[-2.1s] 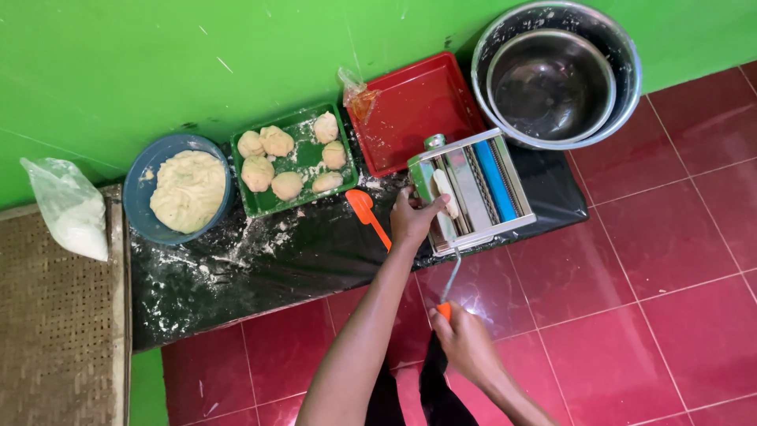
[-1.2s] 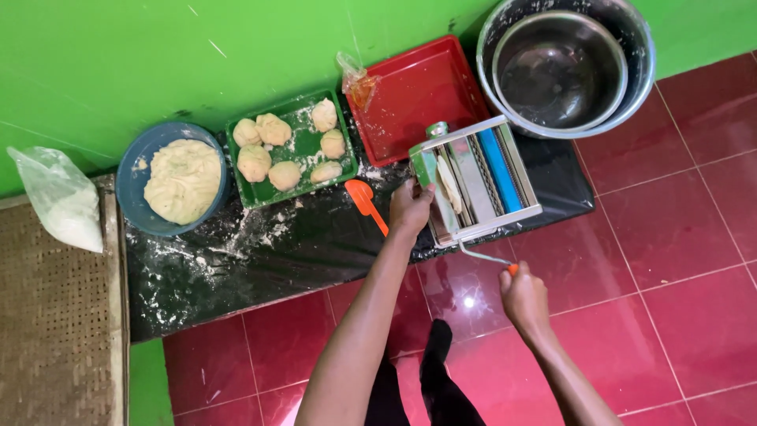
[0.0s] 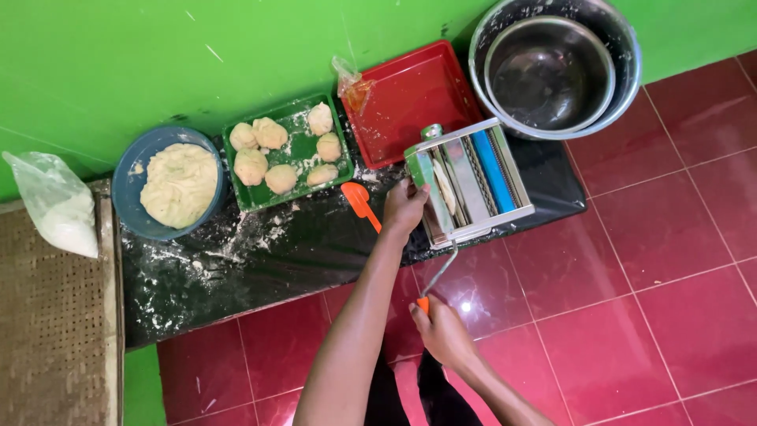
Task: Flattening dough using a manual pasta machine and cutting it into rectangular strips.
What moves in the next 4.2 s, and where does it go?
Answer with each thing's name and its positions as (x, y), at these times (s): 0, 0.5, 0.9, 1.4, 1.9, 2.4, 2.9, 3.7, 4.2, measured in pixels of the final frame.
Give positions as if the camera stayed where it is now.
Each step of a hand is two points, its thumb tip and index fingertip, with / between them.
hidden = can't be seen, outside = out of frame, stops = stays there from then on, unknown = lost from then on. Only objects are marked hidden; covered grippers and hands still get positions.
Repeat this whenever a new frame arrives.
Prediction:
pasta machine crank with orange grip: (423, 299) (485, 289) (522, 268) (491, 269) (440, 285) (428, 299) (495, 286) (480, 274) (429, 297)
left hand: (427, 185)/(426, 180) (424, 185)/(428, 172) (419, 185)/(422, 173) (419, 181)/(426, 169) (432, 193)/(428, 177) (405, 178)/(426, 180) (387, 174)/(429, 181) (384, 177)/(430, 178) (413, 170)/(441, 168)
right hand: (412, 305)/(423, 316) (482, 297)/(481, 300) (516, 274)/(525, 273) (487, 273)/(494, 273) (433, 292)/(439, 289) (418, 303)/(428, 311) (487, 294)/(493, 306) (477, 277)/(481, 277) (418, 303)/(424, 310)

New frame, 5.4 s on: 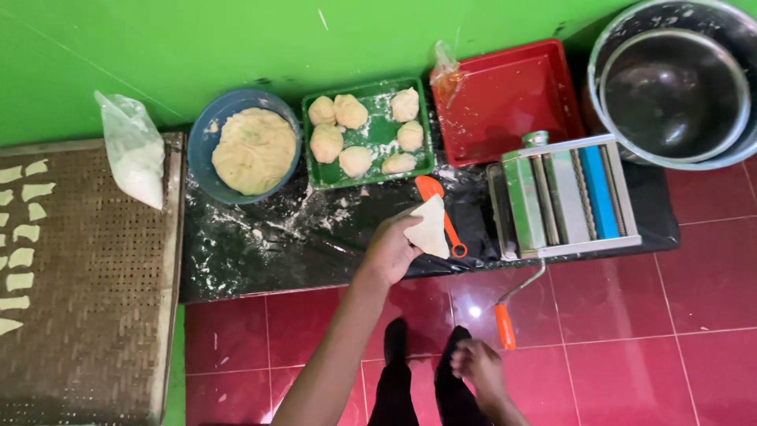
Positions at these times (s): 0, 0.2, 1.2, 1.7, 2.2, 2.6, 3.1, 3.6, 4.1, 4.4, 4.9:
flattened piece of dough: (429, 227) (408, 240) (373, 235) (380, 235) (379, 234) (378, 233) (373, 234) (377, 235) stops
left hand: (418, 219)/(428, 207) (390, 229)/(406, 221) (343, 234)/(356, 229) (352, 233)/(363, 229) (349, 237)/(350, 228) (347, 242)/(345, 232) (352, 264)/(352, 243) (347, 251)/(349, 248) (338, 233)/(335, 234) (342, 238)/(334, 238) (355, 239)/(345, 239)
right hand: (471, 342)/(463, 345) (448, 255)/(424, 255) (405, 211)/(403, 213) (398, 223)/(402, 210) (398, 225)/(408, 204) (400, 228)/(412, 215) (407, 258)/(396, 239) (407, 241)/(405, 234) (398, 223)/(406, 209) (397, 225)/(406, 213) (402, 228)/(407, 220)

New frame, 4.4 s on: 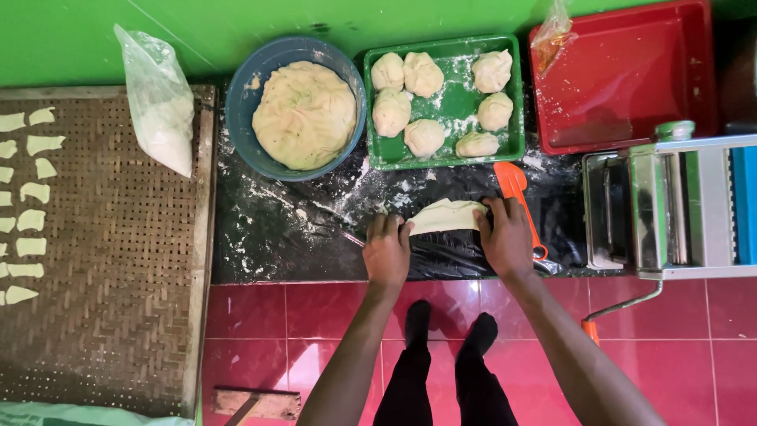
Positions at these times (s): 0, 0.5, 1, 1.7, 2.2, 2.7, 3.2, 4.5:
flattened piece of dough: (446, 217) (448, 215) (460, 213) (576, 206) outside (731, 188) (485, 217) (442, 221)
left hand: (411, 223)/(401, 223) (419, 224)/(407, 222) (436, 216)/(438, 207) (550, 194)/(559, 190) (623, 205)/(615, 184) (648, 208)/(667, 154) (455, 225)/(456, 207) (450, 255)/(456, 220)
right hand: (476, 214)/(487, 200) (479, 217)/(487, 207) (481, 226)/(489, 202) (582, 215)/(592, 203) outside (754, 189)/(750, 188) (529, 208)/(525, 213) (476, 253)/(466, 232)

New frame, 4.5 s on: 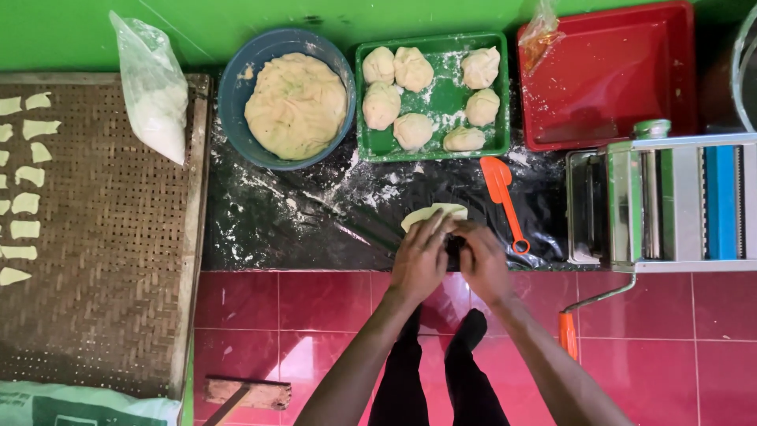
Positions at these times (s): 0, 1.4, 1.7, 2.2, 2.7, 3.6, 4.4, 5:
left hand: (441, 249)/(448, 215) (456, 250)/(448, 209) (457, 253)/(448, 211) (447, 261)/(446, 222) (449, 247)/(446, 224) (428, 212)/(424, 213) (407, 226)/(407, 224) (423, 223)/(409, 209)
right hand: (467, 247)/(458, 227) (476, 258)/(458, 223) (481, 259)/(461, 224) (473, 252)/(460, 219) (467, 241)/(461, 211) (456, 244)/(445, 211) (428, 252)/(426, 214) (464, 217)/(475, 211)

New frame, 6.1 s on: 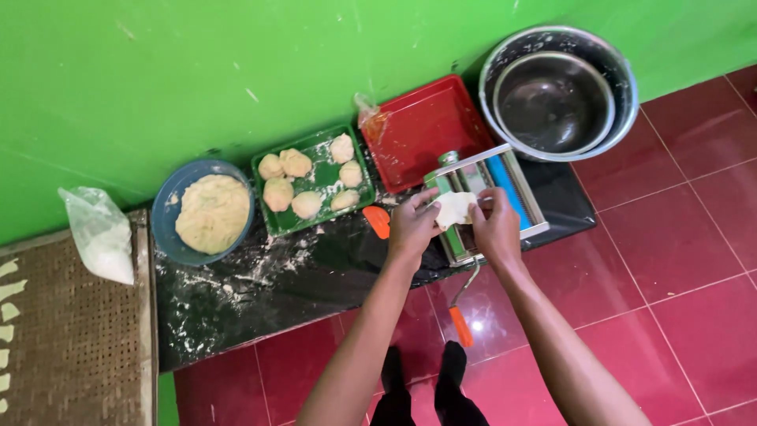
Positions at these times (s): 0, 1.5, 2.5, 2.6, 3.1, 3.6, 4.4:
flattened piece of dough: (455, 208) (452, 202) (452, 198) (453, 199) (455, 196) (453, 197) (446, 197)
pasta machine crank with orange grip: (454, 309) (442, 305) (513, 273) (504, 274) (462, 290) (445, 306) (530, 270)
left hand: (438, 204)/(438, 190) (441, 196)/(441, 182) (442, 194)/(441, 176) (445, 196)/(444, 176) (445, 191)/(448, 175) (447, 189)/(449, 176) (438, 196)/(434, 175)
right hand: (472, 205)/(482, 196) (432, 311)/(441, 315) (509, 278)/(520, 275) (501, 278)/(509, 279) (458, 298)/(464, 288) (434, 312)/(442, 316) (522, 276)/(532, 272)

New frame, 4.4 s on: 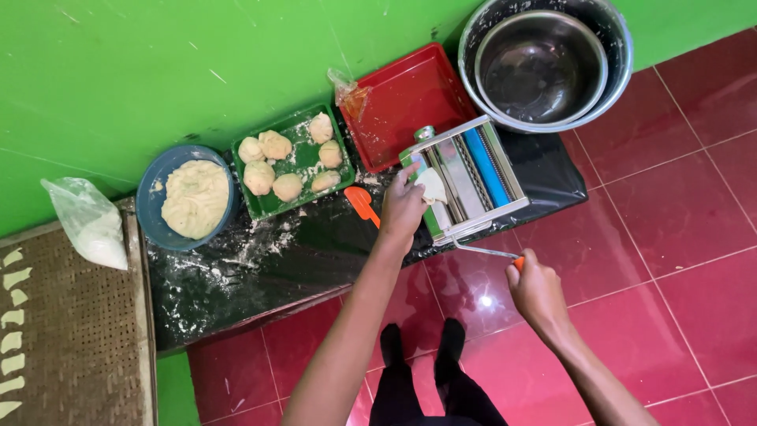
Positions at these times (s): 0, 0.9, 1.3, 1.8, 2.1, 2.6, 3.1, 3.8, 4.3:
flattened piece of dough: (431, 186) (436, 182) (436, 180) (435, 178) (436, 181) (438, 180) stops
pasta machine crank with orange grip: (518, 260) (455, 274) (428, 284) (489, 268) (519, 254) (465, 266) (444, 269) (442, 283) (515, 258)
left hand: (422, 185)/(419, 163) (425, 190)/(413, 156) (425, 192)/(418, 163) (430, 190)/(420, 159) (434, 191)/(423, 164) (435, 189)/(424, 167) (431, 202)/(414, 185) (448, 199)/(435, 201) (442, 203)/(427, 193)
right hand: (510, 266)/(521, 262) (451, 278)/(459, 272) (422, 289)/(432, 290) (477, 276)/(483, 268) (511, 256)/(521, 252) (460, 270)/(466, 269) (437, 274)/(445, 270) (434, 289)/(445, 292) (506, 266)/(510, 264)

